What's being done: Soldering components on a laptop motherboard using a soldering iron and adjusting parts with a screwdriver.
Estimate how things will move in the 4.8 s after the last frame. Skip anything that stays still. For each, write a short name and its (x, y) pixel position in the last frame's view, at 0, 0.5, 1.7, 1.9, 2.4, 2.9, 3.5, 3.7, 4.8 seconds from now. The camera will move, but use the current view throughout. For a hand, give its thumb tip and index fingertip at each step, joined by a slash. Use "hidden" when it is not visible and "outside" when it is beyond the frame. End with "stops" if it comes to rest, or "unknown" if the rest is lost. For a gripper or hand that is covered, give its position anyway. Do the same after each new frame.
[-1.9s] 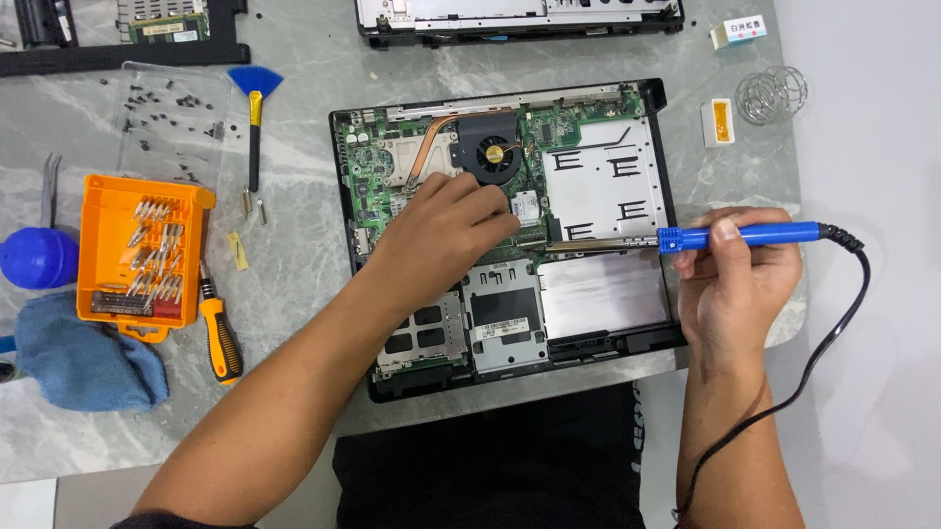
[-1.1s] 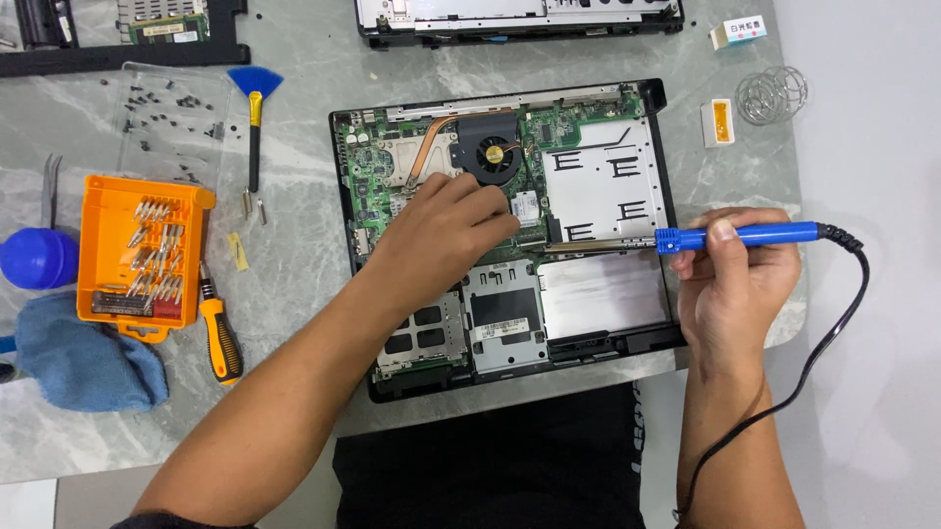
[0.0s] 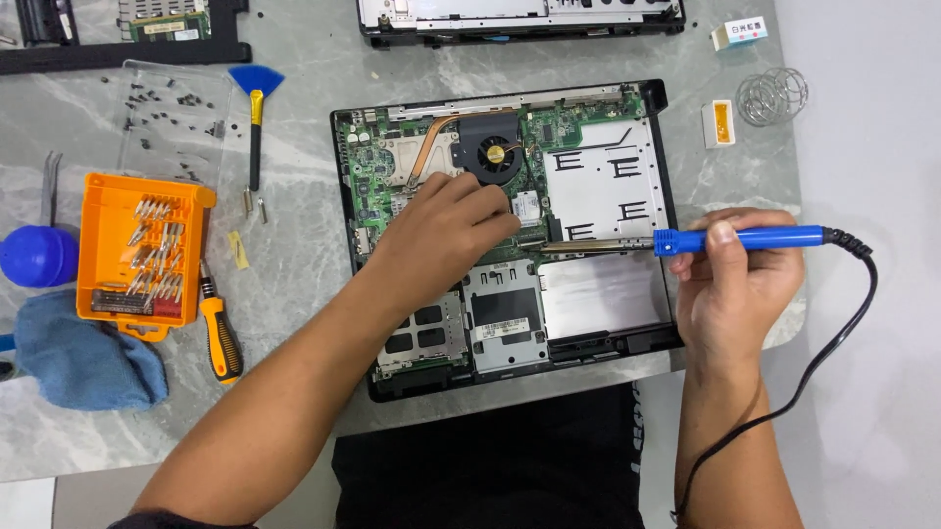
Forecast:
left hand: (480, 219)/(505, 229) (477, 220)/(505, 229) (477, 219)/(507, 227) (478, 220)/(506, 226) (480, 218)/(505, 227) (479, 218)/(507, 227) (478, 194)/(493, 200) (462, 180)/(466, 182) (468, 189)/(473, 194)

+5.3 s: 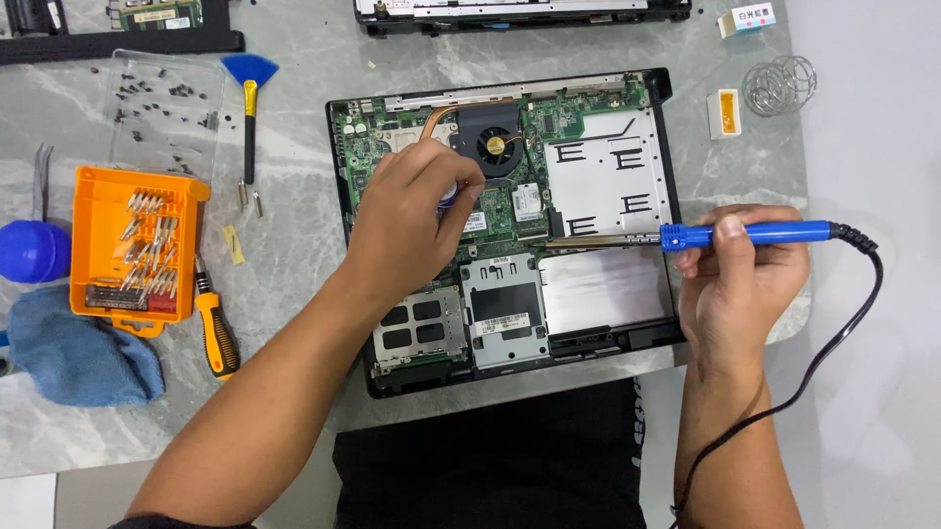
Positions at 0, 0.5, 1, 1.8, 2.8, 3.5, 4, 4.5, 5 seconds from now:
blue soldering iron: (687, 237) (685, 236) (685, 237) (685, 236) (685, 237) (689, 238) (682, 250) (662, 276) (640, 286)
right hand: (725, 216)/(733, 229) (724, 216)/(732, 229) (725, 216)/(733, 229) (724, 216)/(734, 229) (725, 217)/(733, 228) (726, 216)/(738, 226) (720, 230)/(744, 240) (685, 263)/(714, 269) (649, 279)/(682, 288)

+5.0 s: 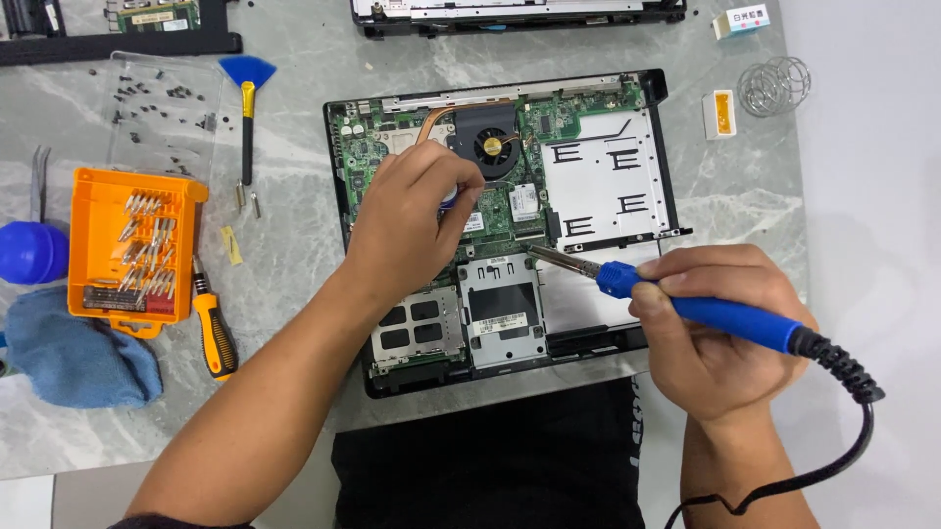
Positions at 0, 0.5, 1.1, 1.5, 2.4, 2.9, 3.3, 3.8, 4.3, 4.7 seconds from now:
blue soldering iron: (635, 285) (639, 283) (654, 276) stops
right hand: (644, 279)/(677, 286) (654, 274)/(685, 285) (676, 264)/(706, 275) (665, 262)/(697, 272) (665, 266)/(694, 273) (664, 264)/(692, 278) (676, 266)/(704, 276) stops

